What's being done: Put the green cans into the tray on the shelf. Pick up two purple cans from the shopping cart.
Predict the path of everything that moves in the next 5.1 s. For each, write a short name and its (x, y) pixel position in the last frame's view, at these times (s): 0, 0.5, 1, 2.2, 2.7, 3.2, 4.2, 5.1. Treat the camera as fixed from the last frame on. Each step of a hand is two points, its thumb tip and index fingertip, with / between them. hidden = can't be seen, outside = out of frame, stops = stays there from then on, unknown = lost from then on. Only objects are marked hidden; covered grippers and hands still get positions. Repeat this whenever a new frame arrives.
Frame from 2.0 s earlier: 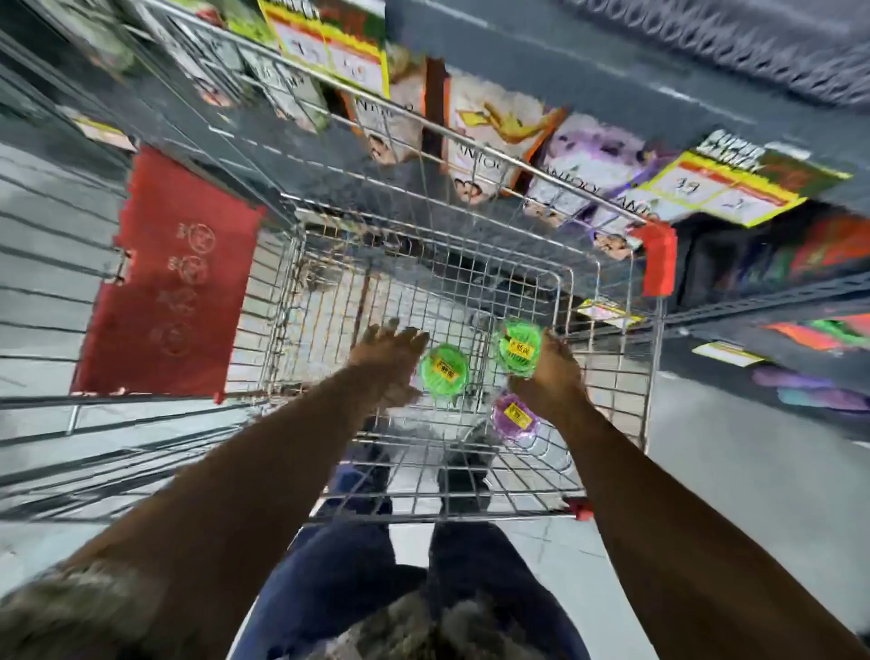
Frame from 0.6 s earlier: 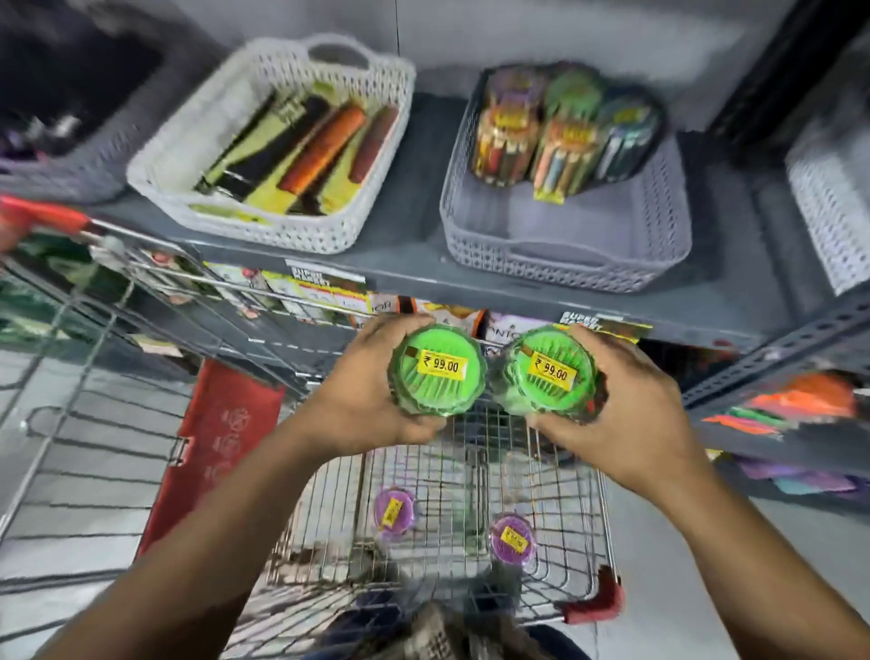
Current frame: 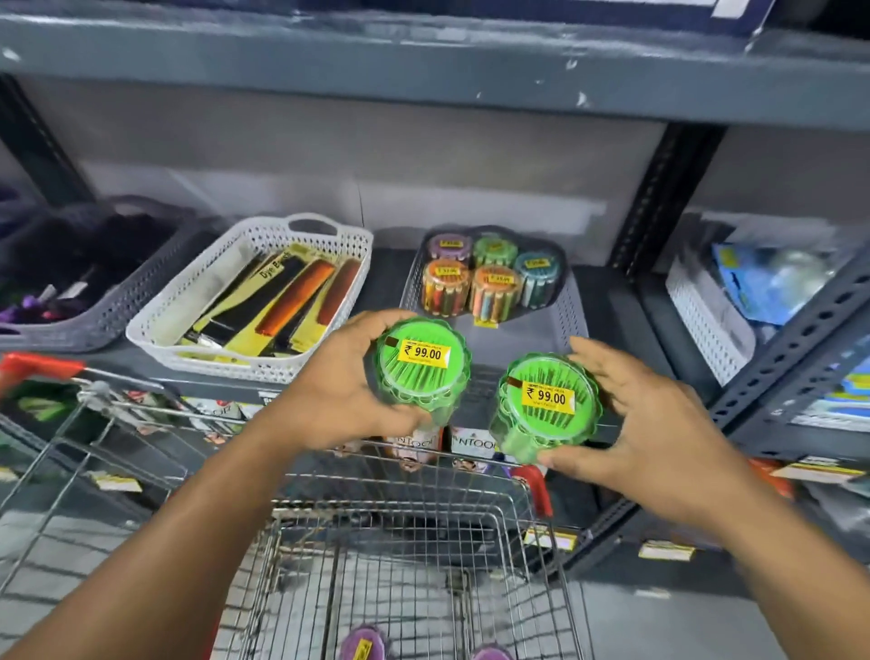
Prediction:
green-lidded can: (423, 367) (459, 320) (486, 318) (493, 324) stops
green-lidded can: (544, 406) (562, 338) (546, 318) (539, 308) stops
purple-lidded can: (362, 646) hidden hidden hidden hidden hidden (359, 649) (373, 612)
purple-lidded can: (491, 653) hidden hidden hidden hidden hidden outside (468, 636)
left hand: (427, 422)/(427, 322) (472, 361)/(459, 283) (487, 354)/(480, 307) (494, 352)/(478, 308) (501, 349)/(482, 305) (435, 390)/(421, 342) outside/(349, 609) (374, 656)/(370, 578)
right hand: (538, 475)/(559, 334) (561, 377)/(579, 272) (543, 339)/(552, 280) (543, 314)/(580, 269) (632, 499)/(656, 455) (542, 541)/(558, 475) outside/(477, 652) outside/(465, 608)

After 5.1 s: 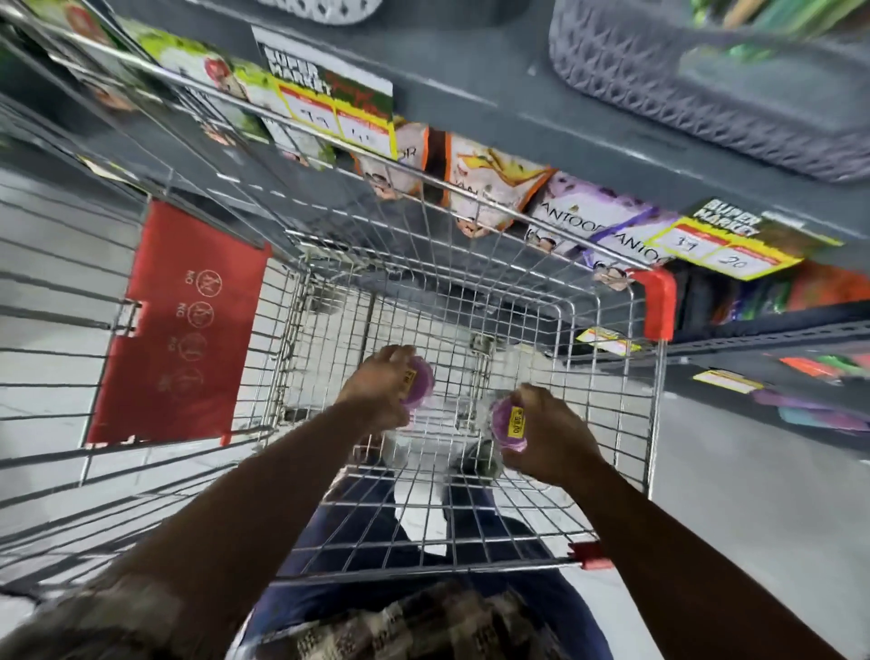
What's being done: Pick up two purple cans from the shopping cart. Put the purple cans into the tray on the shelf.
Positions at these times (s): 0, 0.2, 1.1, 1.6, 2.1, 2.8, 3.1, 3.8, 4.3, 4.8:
purple-lidded can: (413, 382) (410, 356) (583, 99) outside outside outside outside outside outside outside
purple-lidded can: (510, 423) (522, 397) outside hidden hidden outside outside outside outside outside
left hand: (409, 416)/(411, 346) (413, 396)/(403, 310) (590, 252)/outside outside outside outside outside outside outside outside
right hand: (503, 455)/(512, 398) (503, 431)/(535, 360) outside unknown

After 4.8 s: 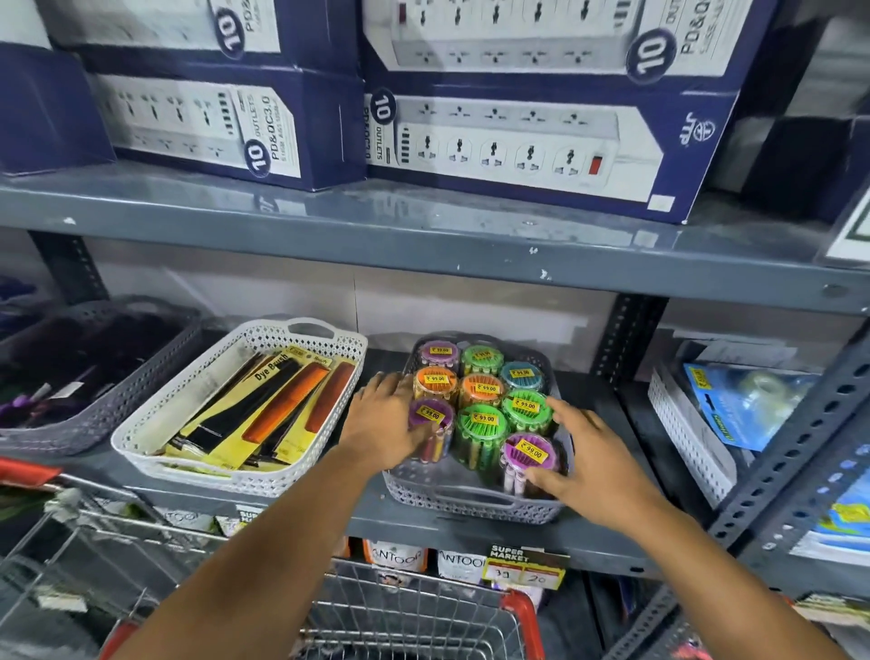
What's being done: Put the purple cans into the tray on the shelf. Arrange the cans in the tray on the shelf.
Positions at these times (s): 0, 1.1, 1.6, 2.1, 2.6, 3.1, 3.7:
left hand: (436, 422)/(409, 371) (479, 466)/(475, 453) (462, 446)/(468, 433) (465, 450)/(474, 424) (464, 450)/(471, 423) (466, 452)/(471, 427) (467, 453)/(471, 431)
right hand: (528, 470)/(547, 390) (546, 500)/(527, 446) (519, 434)/(541, 393) (518, 388)/(533, 371) (500, 384)/(532, 370) (474, 365)/(488, 351) (451, 351)/(468, 329)

